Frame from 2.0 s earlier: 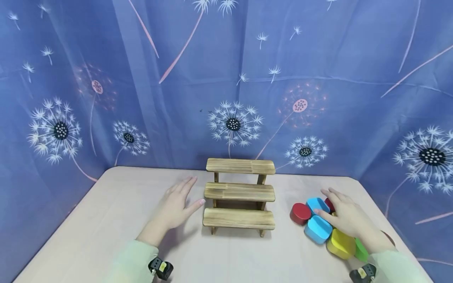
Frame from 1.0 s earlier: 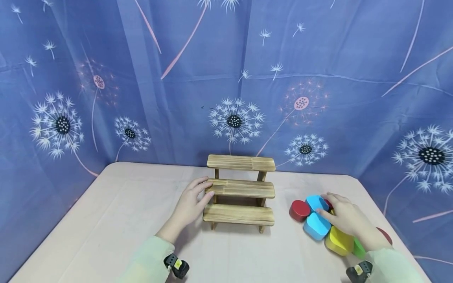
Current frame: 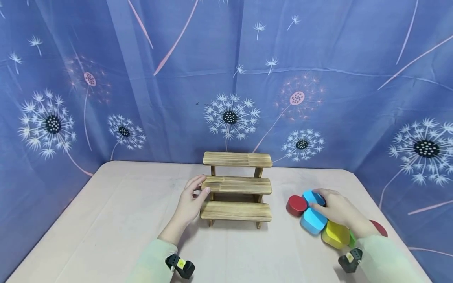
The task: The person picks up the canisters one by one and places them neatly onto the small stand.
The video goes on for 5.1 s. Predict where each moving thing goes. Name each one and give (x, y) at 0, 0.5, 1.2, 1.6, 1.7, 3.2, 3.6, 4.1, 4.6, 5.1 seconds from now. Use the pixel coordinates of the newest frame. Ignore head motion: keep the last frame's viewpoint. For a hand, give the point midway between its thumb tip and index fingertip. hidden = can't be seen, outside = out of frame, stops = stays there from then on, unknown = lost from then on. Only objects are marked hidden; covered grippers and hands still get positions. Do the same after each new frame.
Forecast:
blue square canister: (313, 199) (313, 199) (314, 199) (316, 197) (317, 196) (313, 189) (309, 186) (304, 184) (298, 177) (292, 173)
right hand: (313, 197) (314, 198) (316, 200) (317, 196) (318, 195) (317, 185) (313, 182) (307, 178) (302, 173) (296, 168)

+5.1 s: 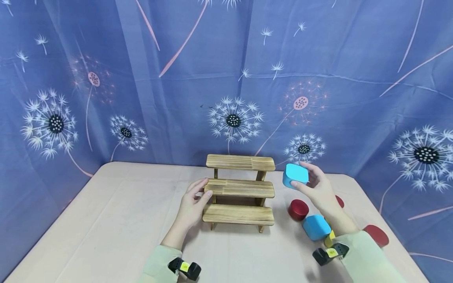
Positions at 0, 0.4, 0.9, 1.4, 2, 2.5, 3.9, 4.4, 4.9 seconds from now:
blue square canister: (296, 176) (290, 174) (282, 168) (276, 164) (269, 163) (262, 163) (248, 156) (242, 156) (237, 154)
right hand: (299, 171) (294, 170) (285, 163) (278, 158) (270, 157) (265, 158) (250, 151) (243, 151) (238, 149)

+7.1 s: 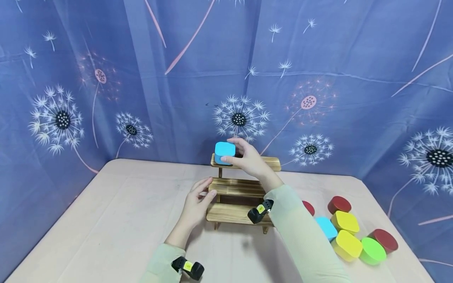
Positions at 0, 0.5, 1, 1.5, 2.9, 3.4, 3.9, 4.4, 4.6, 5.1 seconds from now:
right hand: (228, 148) (226, 149) (226, 149) (226, 149) (247, 149) (260, 158) (268, 170) (271, 181) (275, 185) (282, 193)

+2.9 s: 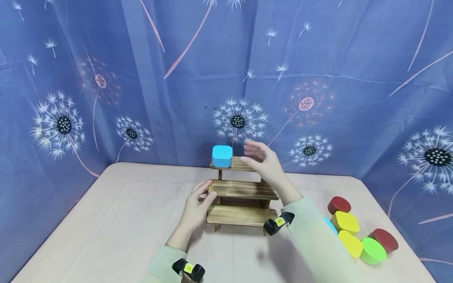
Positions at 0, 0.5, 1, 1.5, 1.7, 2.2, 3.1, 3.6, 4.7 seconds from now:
right hand: (246, 151) (259, 160) (267, 171) (270, 182) (274, 186) (282, 194) (298, 202) (311, 205) (337, 207)

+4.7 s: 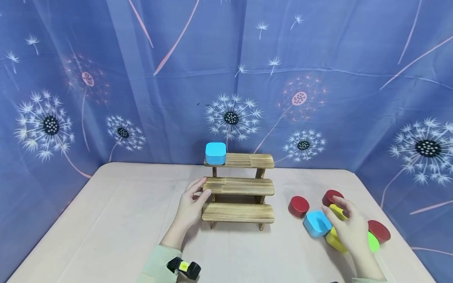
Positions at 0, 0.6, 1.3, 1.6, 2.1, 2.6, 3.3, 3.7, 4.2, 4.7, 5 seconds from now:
yellow square canister: (338, 213) (338, 213) (338, 214) (338, 214) (337, 214) (338, 213) (339, 210) (338, 209) (335, 208) (335, 206) (331, 206)
right hand: (331, 202) (341, 205) (344, 208) (342, 209) (342, 210) (342, 208) (344, 205) (343, 204) (339, 203) (338, 202) (336, 201)

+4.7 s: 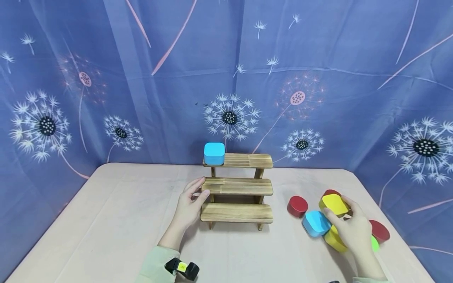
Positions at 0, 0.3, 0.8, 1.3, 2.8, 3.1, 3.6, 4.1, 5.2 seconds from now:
yellow square canister: (333, 206) (330, 205) (327, 205) (325, 203) (311, 196) (308, 195) (302, 189) (296, 185) (283, 177)
right hand: (337, 202) (335, 200) (332, 199) (331, 197) (318, 192) (315, 191) (310, 185) (302, 179) (288, 171)

